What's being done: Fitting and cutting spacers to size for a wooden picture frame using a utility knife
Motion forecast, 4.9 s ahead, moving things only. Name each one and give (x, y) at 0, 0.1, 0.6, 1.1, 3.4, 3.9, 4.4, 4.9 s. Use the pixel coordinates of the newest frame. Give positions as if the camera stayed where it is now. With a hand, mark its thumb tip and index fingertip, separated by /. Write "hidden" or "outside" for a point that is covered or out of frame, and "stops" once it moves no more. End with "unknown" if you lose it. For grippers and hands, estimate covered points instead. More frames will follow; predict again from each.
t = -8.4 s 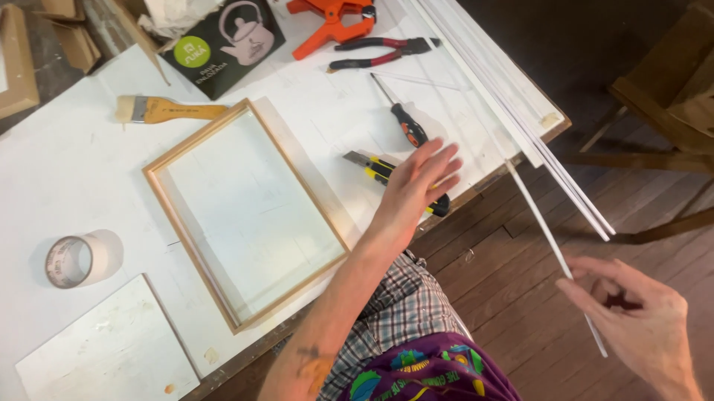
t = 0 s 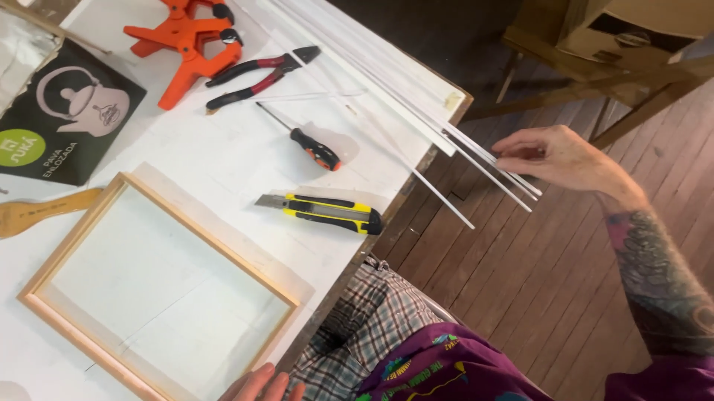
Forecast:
long white spacer strip: (424, 100) (426, 101) (429, 102) (317, 148) (279, 314) (203, 362) (307, 319) (261, 332)
left hand: (308, 390)/(287, 373) (309, 383)/(288, 369) (341, 368)/(324, 344) (360, 303)/(335, 287) outside outside outside (232, 375)/(234, 365)
right hand: (502, 168)/(492, 154) (496, 173)/(490, 160) (498, 167)/(490, 155) (350, 262)/(353, 253) (355, 260)/(315, 269) unknown

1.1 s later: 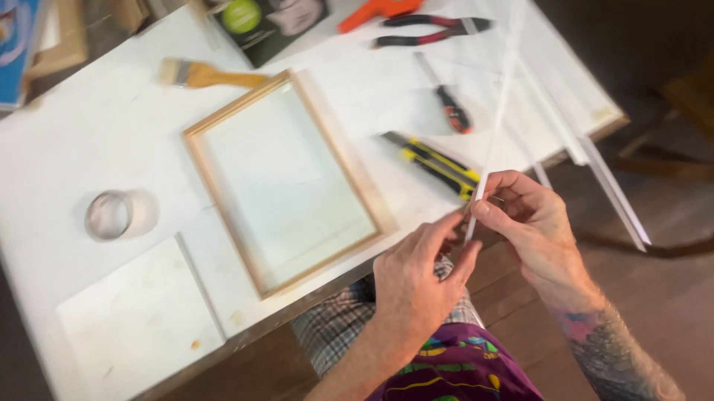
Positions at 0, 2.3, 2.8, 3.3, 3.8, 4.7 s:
long white spacer strip: (504, 89) (372, 234) (307, 238) (383, 255) (355, 240) (370, 236)
left hand: (475, 238)/(467, 212) (271, 300)/(245, 285) (266, 289)/(250, 277) (264, 284)/(243, 272) (319, 262)/(322, 256) (356, 257)/(351, 246)
right hand: (474, 206)/(477, 200) (444, 226)/(407, 217) unknown

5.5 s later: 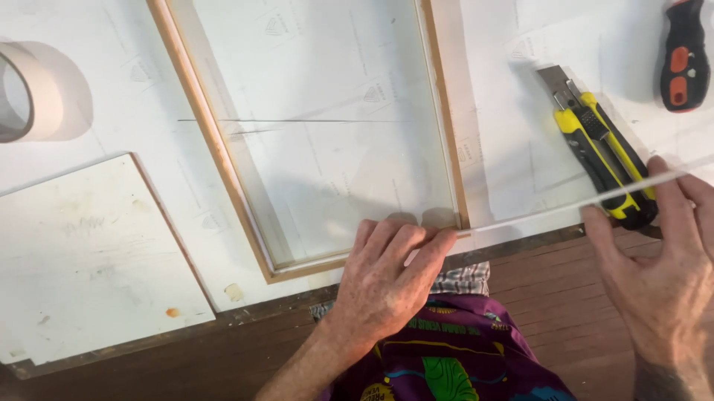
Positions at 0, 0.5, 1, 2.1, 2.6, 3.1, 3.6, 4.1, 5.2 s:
yellow and black utility knife: (602, 150) (633, 241) (657, 313) (485, 306) stops
long white spacer strip: (569, 208) (568, 215) (558, 226) (550, 209) (551, 207) (547, 209) (538, 210) stops

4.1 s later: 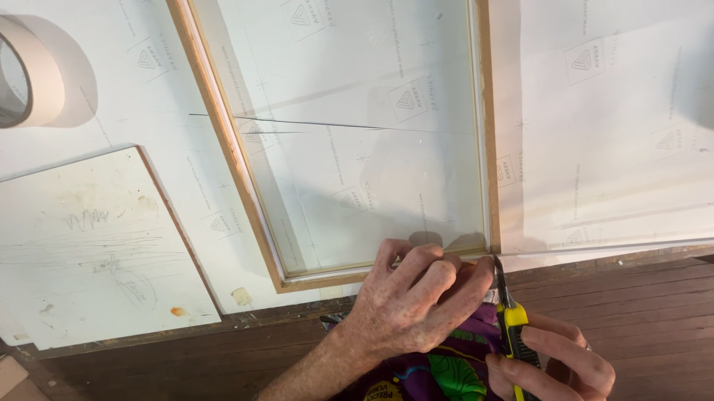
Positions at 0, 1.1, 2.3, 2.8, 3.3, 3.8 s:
yellow and black utility knife: (517, 338) (516, 335) (516, 335) (514, 337) (625, 373) outside
long white spacer strip: (597, 250) (596, 248) (594, 251) (597, 253) (607, 257) (632, 271)
left hand: (475, 266)/(486, 265) (470, 264)/(487, 266) (474, 264)/(486, 268) (475, 264)/(482, 264) (473, 277)/(474, 261) (500, 280)/(500, 277)
right hand: (489, 350)/(498, 365) (487, 347)/(500, 365) (487, 351)/(506, 362) (485, 351)/(504, 352) outside/(648, 395) outside/(683, 365)

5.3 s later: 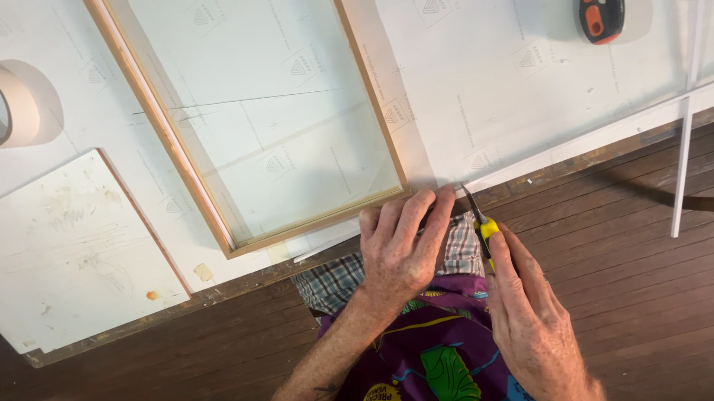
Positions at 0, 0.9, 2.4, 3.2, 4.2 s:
yellow and black utility knife: (489, 236) (489, 236) (493, 239) (510, 92) (524, 101)
long white spacer strip: (547, 154) (555, 153) (598, 151) (675, 136) (675, 136)
short white spacer piece: hidden hidden hidden (354, 243) (432, 321)
left hand: (446, 198)/(449, 190) (448, 207)/(454, 192) (435, 202)/(466, 195) (420, 209)/(436, 211) (428, 264)/(440, 260)
right hand: (493, 278)/(497, 237) (494, 279)/(495, 239) (496, 290)/(498, 235) (501, 127)/(503, 71) (501, 225)/(499, 202)

